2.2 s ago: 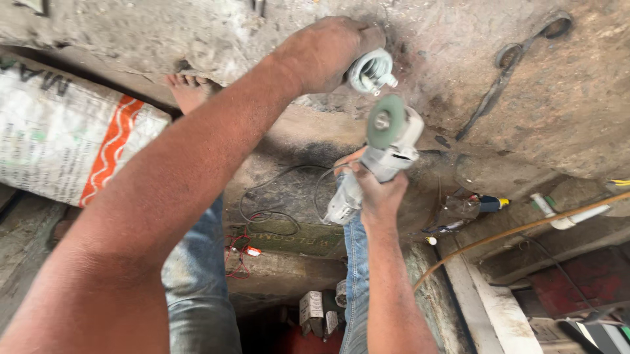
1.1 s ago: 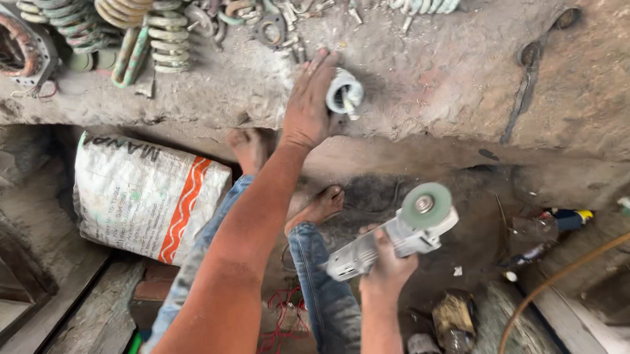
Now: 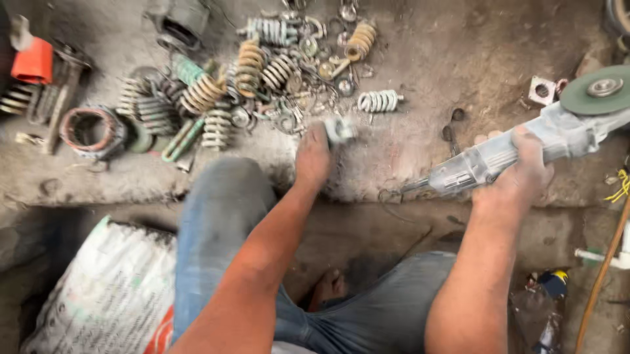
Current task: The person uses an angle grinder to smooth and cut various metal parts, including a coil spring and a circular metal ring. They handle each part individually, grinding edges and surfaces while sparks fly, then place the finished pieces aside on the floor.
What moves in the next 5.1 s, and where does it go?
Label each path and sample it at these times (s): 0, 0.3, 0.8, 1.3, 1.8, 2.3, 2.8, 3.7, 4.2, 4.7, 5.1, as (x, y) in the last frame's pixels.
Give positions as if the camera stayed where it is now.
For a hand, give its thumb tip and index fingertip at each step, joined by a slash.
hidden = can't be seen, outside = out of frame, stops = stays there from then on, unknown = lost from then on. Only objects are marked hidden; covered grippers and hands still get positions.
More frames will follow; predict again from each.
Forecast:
angle grinder with green disc: (532, 143) (525, 155) (411, 207) (385, 189) (382, 184) (383, 184) (381, 184) (386, 182) (380, 190) (393, 188) (410, 183)
pale blue-white metal coil: (339, 130) (347, 94) (356, 134) (358, 136) (355, 138) (355, 139) (356, 140) (359, 146) (357, 143) (359, 132) (351, 113)
left hand: (335, 137)/(323, 114) (353, 113)/(336, 91) (357, 143)/(362, 125) (347, 147)/(358, 126) (346, 144)/(354, 131) (346, 149)/(359, 127) (345, 148)/(357, 130) (349, 151)/(359, 138) (349, 150)/(358, 135) (356, 139)/(361, 120) (360, 121)/(353, 101)
right hand: (520, 135)/(528, 130) (507, 147)/(529, 130) (394, 204)/(405, 193) (371, 192)/(378, 185) (368, 188)/(375, 181) (369, 189)/(376, 181) (366, 189)/(375, 183) (371, 186)/(377, 178) (366, 195)/(373, 188) (380, 189)/(383, 182) (395, 185)/(400, 179)

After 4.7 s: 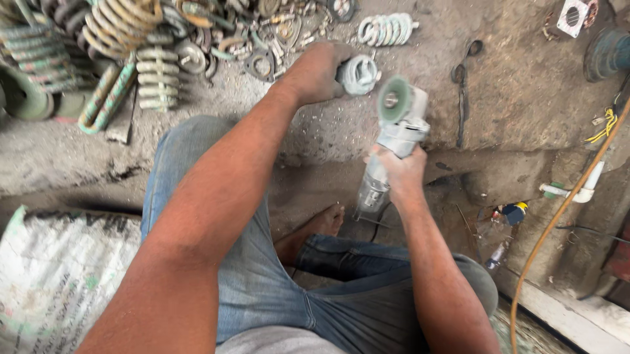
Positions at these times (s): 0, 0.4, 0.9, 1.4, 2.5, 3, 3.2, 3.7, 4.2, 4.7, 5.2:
angle grinder with green disc: (394, 146) (416, 143) (399, 148) (379, 150) (371, 142) (370, 142) (368, 142) (368, 141) (397, 139) (446, 105) (447, 89)
pale blue-white metal coil: (358, 75) (352, 49) (339, 79) (347, 84) (344, 83) (343, 82) (343, 82) (343, 82) (344, 55) (333, 48) (333, 48)
left hand: (354, 85)/(362, 58) (365, 64)/(354, 30) (328, 100)/(353, 52) (333, 97)/(352, 61) (339, 101)/(345, 70) (340, 96)/(344, 69) (341, 98)/(343, 69) (336, 102)/(343, 67) (343, 77)/(343, 31) (364, 111)/(368, 101) (409, 138)/(404, 132)
right hand: (379, 148)/(382, 137) (398, 145)/(403, 136) (383, 150)/(390, 139) (364, 153)/(369, 144) (356, 148)/(359, 141) (355, 149)/(357, 142) (354, 148)/(356, 141) (354, 149)/(356, 140) (383, 142)/(386, 134) (434, 100)/(435, 91) (434, 87)/(432, 80)

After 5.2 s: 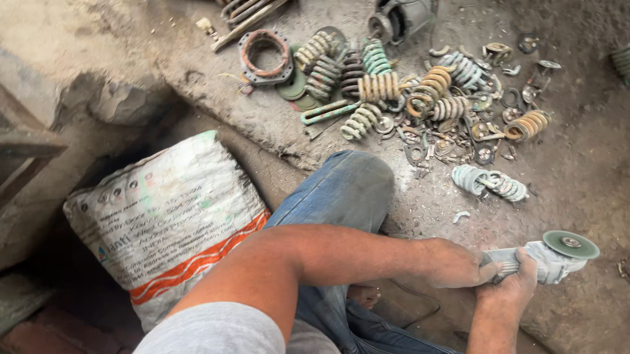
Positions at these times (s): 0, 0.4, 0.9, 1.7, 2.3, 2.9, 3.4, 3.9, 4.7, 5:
angle grinder with green disc: (532, 262) (526, 270) (518, 272) (513, 275) (504, 282) (505, 274) (504, 273) (501, 269) (515, 284) (523, 300)
metal stator ring with copper windings: (266, 56) (266, 56) (266, 56) (266, 56) (266, 56) (266, 56) (266, 56) (259, 56) (340, 103) (439, 210)
gray-green corroded coil: (323, 77) (323, 77) (329, 64) hidden hidden (428, 60) stops
olive-cream corroded coil: (313, 49) (313, 49) (317, 49) (367, 56) (408, 62) (412, 47) stops
left hand: (498, 273)/(487, 269) (413, 141)/(415, 126) (323, 89)/(321, 28) (436, 85)/(428, 43) (408, 79)/(413, 46) (295, 122)/(289, 106) (317, 124)/(317, 117) (272, 89)/(265, 72) (338, 88)/(336, 104) (449, 194)/(427, 199)
right hand: (522, 253)/(519, 248) (528, 260)/(527, 255) (521, 262)/(524, 256) (515, 264)/(514, 260) (505, 272)/(504, 268) (508, 261)/(512, 255) (504, 260)/(508, 255) (502, 257)/(505, 253) (520, 275)/(518, 270) (529, 292)/(521, 286)

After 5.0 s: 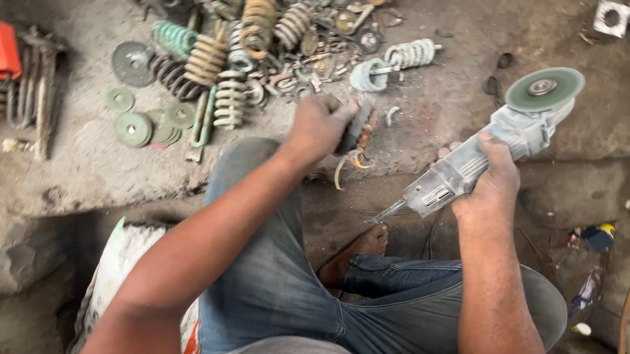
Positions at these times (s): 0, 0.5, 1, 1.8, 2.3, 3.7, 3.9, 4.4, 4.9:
angle grinder with green disc: (487, 149) (501, 167) (491, 168) (498, 190) (494, 184) (497, 194) (468, 198) (426, 190) (420, 189)
metal stator ring with copper windings: (356, 126) (347, 135) (340, 130) (327, 122) (327, 122) (398, 135) (418, 122) (414, 128) (420, 127)
left hand: (353, 104)/(339, 124) (345, 114)/(332, 119) (350, 114)/(342, 103) (387, 137)/(387, 134) (402, 189)/(412, 170) (396, 117)/(396, 135) (414, 112)/(414, 125) (414, 106)/(403, 120) (420, 106)/(409, 121)
right hand: (486, 139)/(480, 136) (503, 157)/(495, 154) (506, 147)/(493, 142) (500, 177)/(491, 174) (496, 174)/(486, 166) (493, 192)/(486, 179) (453, 193)/(453, 185) (413, 191)/(418, 185) (406, 190)/(412, 186)

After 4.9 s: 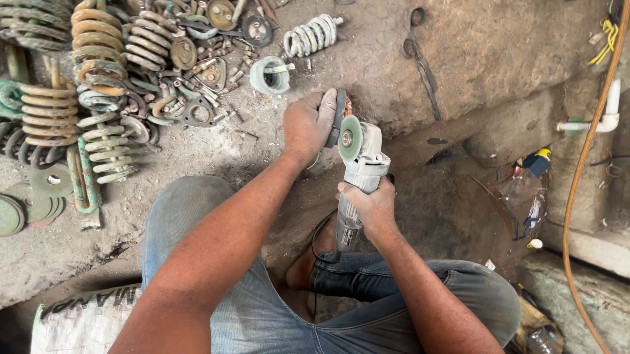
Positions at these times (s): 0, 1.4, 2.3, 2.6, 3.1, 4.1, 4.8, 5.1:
angle grinder with green disc: (358, 180) (364, 173) (371, 180) (356, 187) (359, 180) (373, 175) (357, 176) (356, 175)
metal stator ring with copper windings: (340, 116) (349, 118) (340, 118) (340, 120) (344, 120) (326, 104) (336, 118) (338, 114)
left hand: (335, 92)/(330, 108) (348, 96)/(337, 114) (335, 85)/(327, 107) (332, 87)/(328, 108) (336, 92)/(331, 109) (319, 65)/(318, 95) (330, 76)/(321, 102) (330, 78)/(322, 102)

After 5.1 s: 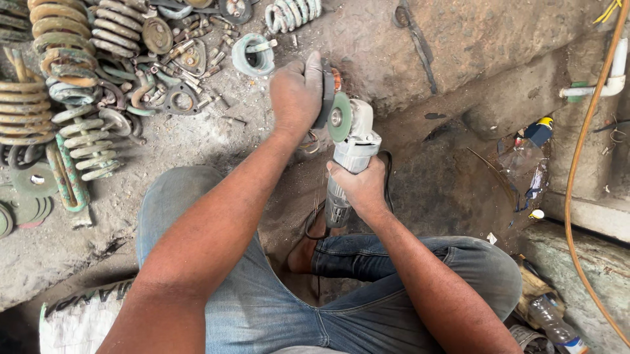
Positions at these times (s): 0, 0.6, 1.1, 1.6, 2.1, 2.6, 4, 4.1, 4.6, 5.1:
angle grinder with green disc: (350, 155) (351, 152) (347, 154) (371, 145) (455, 170) (450, 166) (353, 169) (354, 166) (354, 159) (355, 154)
metal stator ring with copper windings: (328, 92) (333, 94) (328, 94) (330, 100) (347, 127) (355, 123) (339, 92) stops
left hand: (317, 54)/(311, 81) (322, 56)/(316, 83) (320, 48)/(310, 78) (332, 69)/(312, 70) (337, 126)/(337, 115) (355, 148)/(347, 138) (338, 81)/(327, 91) (339, 82)/(327, 92) (337, 81)/(325, 92) (342, 87)/(330, 94)
right hand: (332, 165)/(339, 155) (331, 160)/(338, 154) (327, 161)/(338, 151) (353, 151)/(359, 136) (443, 165)/(443, 159) (444, 153)/(449, 145) (340, 172)/(344, 164) (339, 171)/(344, 163) (336, 163)/(344, 153) (336, 159)/(343, 148)

